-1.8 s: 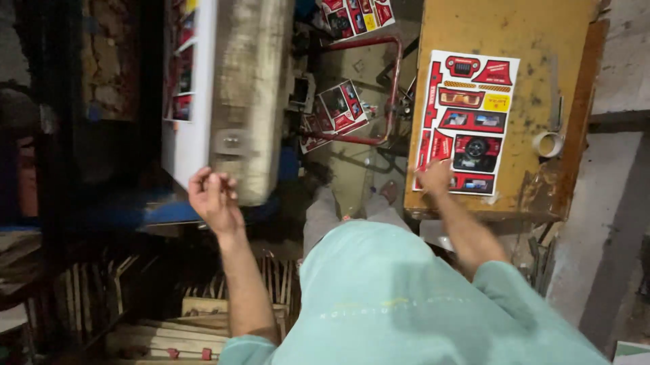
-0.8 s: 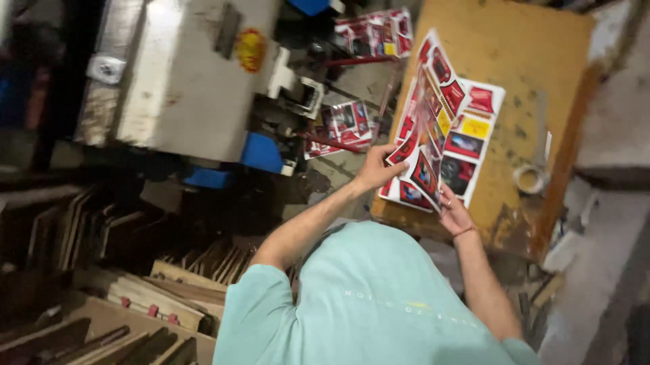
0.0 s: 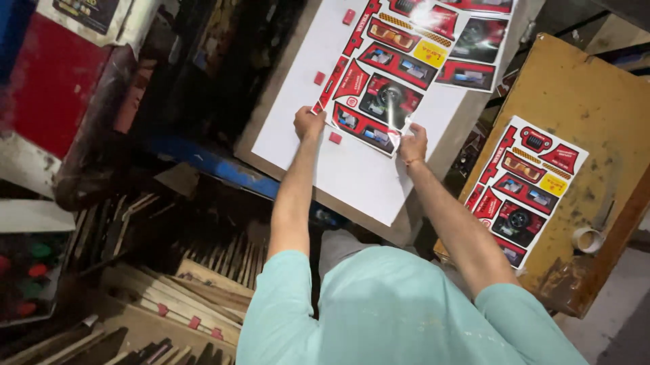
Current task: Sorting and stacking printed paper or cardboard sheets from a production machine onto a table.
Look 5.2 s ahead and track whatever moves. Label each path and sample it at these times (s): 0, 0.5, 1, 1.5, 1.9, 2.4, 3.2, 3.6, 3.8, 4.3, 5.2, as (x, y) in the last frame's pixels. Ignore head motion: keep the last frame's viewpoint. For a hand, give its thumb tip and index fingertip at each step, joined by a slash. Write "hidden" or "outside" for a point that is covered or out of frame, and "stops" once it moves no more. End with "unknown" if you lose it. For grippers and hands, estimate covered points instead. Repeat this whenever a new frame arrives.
red toy-car sticker sheet: (390, 66) (344, 59) (344, 59) (344, 59) (344, 59) (344, 59) hidden hidden hidden hidden hidden
red toy-car sticker sheet: (522, 193) (522, 193) (522, 193) (502, 203) (528, 129) (394, 71) hidden hidden hidden hidden (547, 32)
red toy-car sticker sheet: hidden hidden hidden hidden (527, 194) (527, 194) (527, 194) (527, 194) (528, 192) (551, 208) (384, 67)
left hand: (324, 113)/(317, 112) (301, 129)/(293, 122) (430, 220)/(431, 210) (485, 238)/(481, 233) (454, 184)/(451, 164) (331, 122)/(325, 123) (513, 247)/(514, 211) (634, 361)/outside (472, 217)/(472, 207) (489, 241)/(465, 213) (318, 112)/(309, 110)
right hand: (407, 136)/(413, 125) (472, 184)/(477, 186) (449, 233)/(456, 236) (500, 254)/(515, 252) (509, 210)/(509, 189) (409, 131)/(418, 121) (443, 225)/(459, 227) (463, 227)/(464, 228) (461, 226)/(466, 226) (480, 222)/(473, 223) (406, 112)/(415, 103)

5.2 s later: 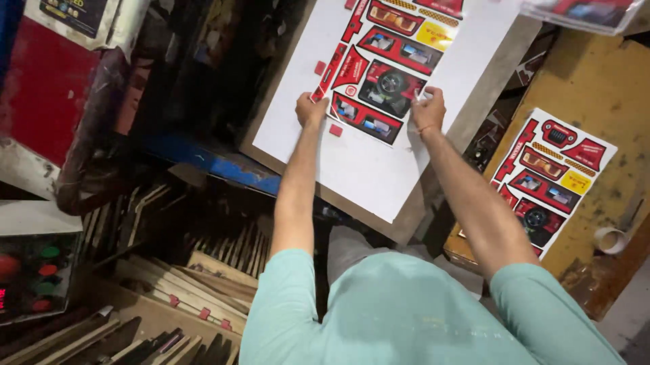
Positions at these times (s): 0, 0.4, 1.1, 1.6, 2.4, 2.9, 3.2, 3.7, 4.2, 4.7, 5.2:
red toy-car sticker sheet: (391, 53) (457, 22) (457, 22) (457, 22) (457, 22) hidden hidden hidden hidden hidden hidden
red toy-car sticker sheet: (541, 188) (541, 188) (560, 186) (562, 178) (388, 48) (321, 19) (321, 19) (321, 19) (321, 19) (321, 19) hidden
red toy-car sticker sheet: hidden hidden hidden (533, 186) (533, 186) (533, 186) (533, 186) (531, 190) (541, 86) (399, 33) (350, 70)
left hand: (325, 100)/(316, 98) (304, 127)/(294, 111) (485, 244)/(485, 225) (528, 216)/(530, 199) (324, 98)/(318, 98) (336, 149)/(329, 139) (441, 202)/(440, 191) (521, 217)/(520, 205) (437, 147)/(434, 134) (342, 83)/(330, 82) (368, 120)/(374, 124)
right hand: (417, 99)/(427, 89) (488, 164)/(491, 161) (489, 211)/(492, 214) (539, 238)/(529, 212) (416, 116)/(417, 103) (461, 211)/(482, 220) (465, 213)/(472, 216) (525, 236)/(530, 229) (510, 170)/(511, 147) (422, 101)/(427, 90) (502, 163)/(502, 164)

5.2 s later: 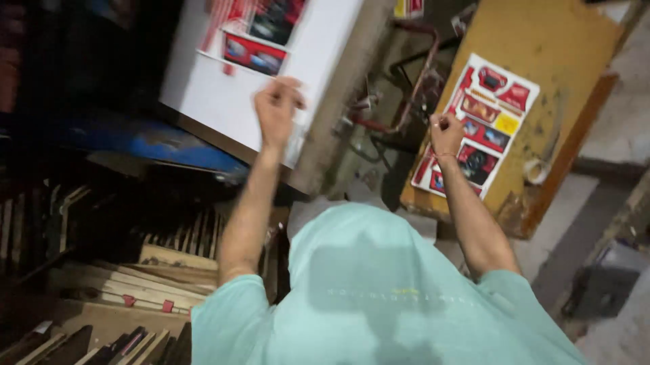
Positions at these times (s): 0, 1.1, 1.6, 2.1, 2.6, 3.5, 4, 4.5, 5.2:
red toy-car sticker sheet: (479, 132) (473, 122) (424, 40) outside outside outside outside outside hidden
red toy-car sticker sheet: hidden hidden (468, 122) (468, 122) (468, 122) (459, 123) (416, 6) outside hidden
left hand: (292, 84)/(300, 88) (438, 169)/(429, 162) (342, 101)/(335, 91) (261, 50)/(248, 50) (216, 112)/(224, 122) (434, 163)/(428, 155) (348, 93)/(341, 78) (263, 53)/(253, 54) (276, 114)/(280, 118)
right hand: (435, 116)/(435, 117) (449, 169)/(452, 163) (425, 127)/(423, 102) (354, 71)/(354, 58) (414, 140)/(428, 145) (454, 180)/(459, 173) (417, 116)/(411, 101) (347, 75)/(353, 62) (411, 158)/(427, 161)

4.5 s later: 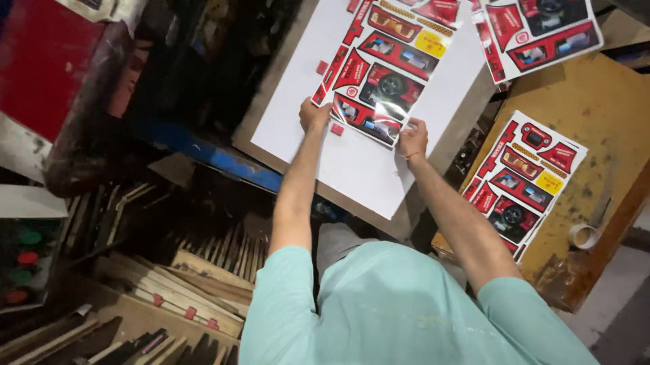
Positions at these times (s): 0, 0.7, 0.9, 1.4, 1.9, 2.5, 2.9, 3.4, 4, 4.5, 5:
red toy-car sticker sheet: (391, 58) hidden hidden hidden hidden (518, 10) hidden hidden hidden hidden hidden
red toy-car sticker sheet: (518, 188) (518, 188) (518, 188) (516, 188) (537, 126) (381, 51) (360, 38) stops
red toy-car sticker sheet: hidden hidden hidden hidden (514, 185) (514, 185) (514, 185) (514, 185) (505, 184) (447, 82) (389, 53)
left hand: (332, 105)/(323, 105) (346, 163)/(347, 166) (428, 195)/(427, 191) (486, 220)/(484, 206) (449, 175)/(450, 158) (318, 99)/(311, 98) (295, 97)/(282, 93) (428, 196)/(427, 187) (504, 222)/(500, 209) (385, 139)/(381, 134) (325, 96)/(317, 96)
right hand: (403, 132)/(409, 121) (454, 215)/(470, 221) (462, 218)/(471, 221) (495, 234)/(501, 229) (502, 200)/(500, 180) (398, 124)/(402, 112) (464, 145)/(466, 142) (463, 207)/(467, 211) (508, 235)/(508, 225) (476, 167)/(475, 145) (407, 122)/(411, 107)

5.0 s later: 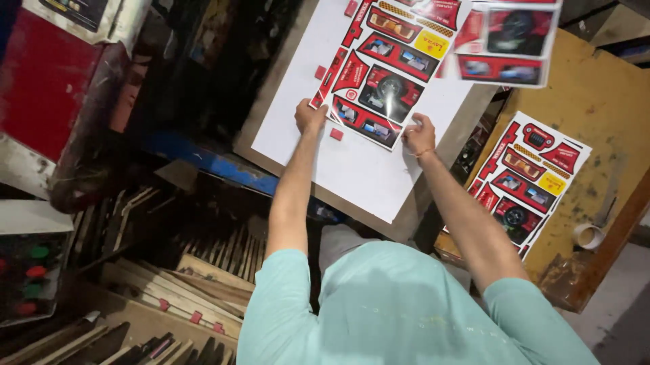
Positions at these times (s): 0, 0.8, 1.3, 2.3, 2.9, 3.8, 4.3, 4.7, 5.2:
red toy-car sticker sheet: (389, 61) hidden hidden (485, 24) hidden hidden hidden hidden hidden
red toy-car sticker sheet: (520, 188) (520, 188) (514, 182) (391, 57) (342, 36) stops
red toy-car sticker sheet: hidden hidden hidden (533, 186) (533, 186) (532, 190) (539, 136) (395, 55) (367, 40)
left hand: (325, 106)/(318, 105) (405, 179)/(402, 167) (488, 230)/(482, 220) (333, 106)/(326, 106) (294, 110)/(285, 102) (493, 223)/(484, 210) (456, 180)/(454, 162) (334, 112)/(329, 110) (317, 100)/(309, 99)
right hand: (408, 131)/(412, 115) (456, 212)/(471, 215) (493, 226)/(494, 221) (410, 123)/(417, 110) (472, 151)/(474, 151) (495, 228)/(500, 224) (508, 206)/(505, 182) (408, 128)/(417, 115) (434, 117)/(440, 104)

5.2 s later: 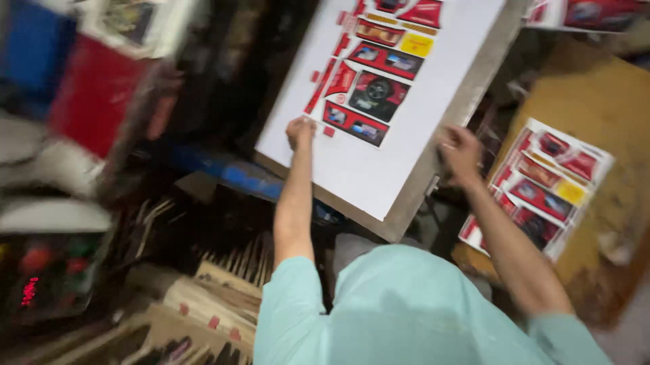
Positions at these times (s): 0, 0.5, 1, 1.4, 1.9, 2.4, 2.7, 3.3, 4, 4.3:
red toy-car sticker sheet: (376, 66) hidden hidden hidden hidden (588, 39) hidden hidden hidden hidden
red toy-car sticker sheet: (538, 195) (538, 195) (518, 203) (540, 173) (407, 64) (378, 77) (315, 48) stops
red toy-car sticker sheet: hidden hidden hidden (517, 198) (517, 198) (517, 198) (517, 198) (511, 198) (530, 143) (413, 64)
left hand: (325, 121)/(317, 120) (401, 169)/(399, 161) (490, 240)/(483, 229) (517, 209)/(509, 194) (340, 125)/(335, 119) (310, 123)/(306, 123) (294, 146)/(284, 137) (450, 239)/(445, 236) (461, 188)/(459, 174) (339, 133)/(336, 129)
right hand: (443, 140)/(448, 127) (458, 221)/(477, 221) (490, 227)/(485, 223) (513, 226)/(505, 211) (421, 143)/(428, 128) (412, 143)/(411, 133) (453, 190)/(464, 197) (448, 222)/(453, 222) (497, 217)/(495, 199) (428, 155)/(437, 139)

